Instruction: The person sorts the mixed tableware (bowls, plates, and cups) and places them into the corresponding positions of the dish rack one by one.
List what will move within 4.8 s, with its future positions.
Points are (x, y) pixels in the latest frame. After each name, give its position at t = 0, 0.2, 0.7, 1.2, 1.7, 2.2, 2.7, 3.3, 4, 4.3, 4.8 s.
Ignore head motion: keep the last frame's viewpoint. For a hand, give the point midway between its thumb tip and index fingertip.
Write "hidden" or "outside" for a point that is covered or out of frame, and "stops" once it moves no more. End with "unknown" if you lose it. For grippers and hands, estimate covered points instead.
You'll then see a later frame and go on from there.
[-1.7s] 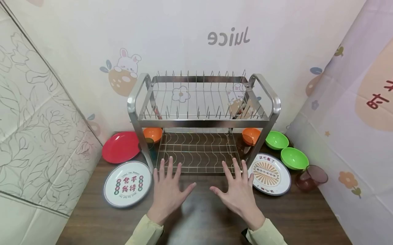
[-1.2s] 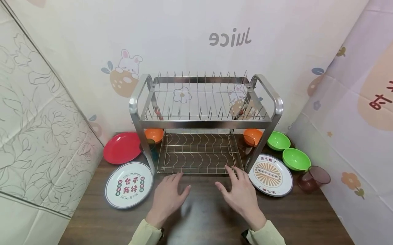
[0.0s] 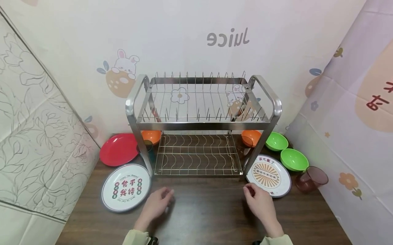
white plate with orange sunburst pattern: (267, 176) (267, 176) (267, 176) (267, 176) (267, 175) (269, 177) (271, 180) (270, 186) (265, 198) (255, 203) (233, 208)
right hand: (251, 189) (260, 190) (286, 194) (295, 191) (294, 192) (296, 194) (302, 193) (306, 191) (300, 192) (288, 193) (261, 196)

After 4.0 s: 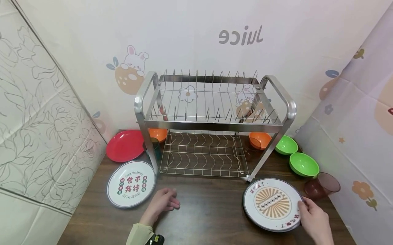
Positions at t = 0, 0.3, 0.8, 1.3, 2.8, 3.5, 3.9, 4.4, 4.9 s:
white plate with orange sunburst pattern: (273, 204) (262, 209) (239, 213) (221, 213) (196, 199) (176, 180) (151, 153) (130, 125) (120, 96)
left hand: (182, 194) (182, 194) (183, 197) (193, 199) (184, 183) (155, 167) (123, 151) (97, 128) (92, 113)
right hand: (310, 199) (298, 201) (268, 202) (251, 201) (236, 202) (240, 205) (239, 209) (238, 211) (238, 212)

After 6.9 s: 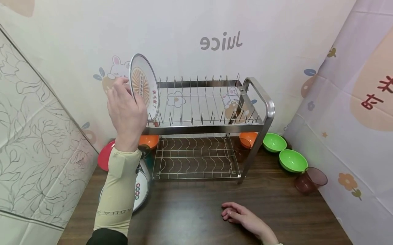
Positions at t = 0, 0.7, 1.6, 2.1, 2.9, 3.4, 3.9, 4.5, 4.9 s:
white plate with red Chinese characters in the center: (138, 191) (138, 191) (138, 191) (138, 191) (138, 191) (138, 191) (125, 193) (124, 197) (127, 206)
left hand: (134, 85) (131, 82) (104, 132) (100, 168) (101, 192) (94, 199) (99, 199) (95, 202) (101, 203)

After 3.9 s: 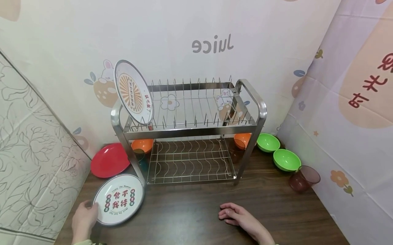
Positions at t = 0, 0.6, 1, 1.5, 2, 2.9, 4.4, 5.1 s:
white plate with red Chinese characters in the center: (119, 199) (117, 202) (120, 211) (136, 212) (165, 216) (193, 216) (212, 196) (203, 185)
left hand: (93, 205) (89, 209) (96, 210) (117, 208) (150, 205) (177, 202) (175, 207) (175, 207)
right hand: (229, 210) (229, 209) (230, 209) (228, 207) (226, 204) (224, 207) (239, 184) (230, 165)

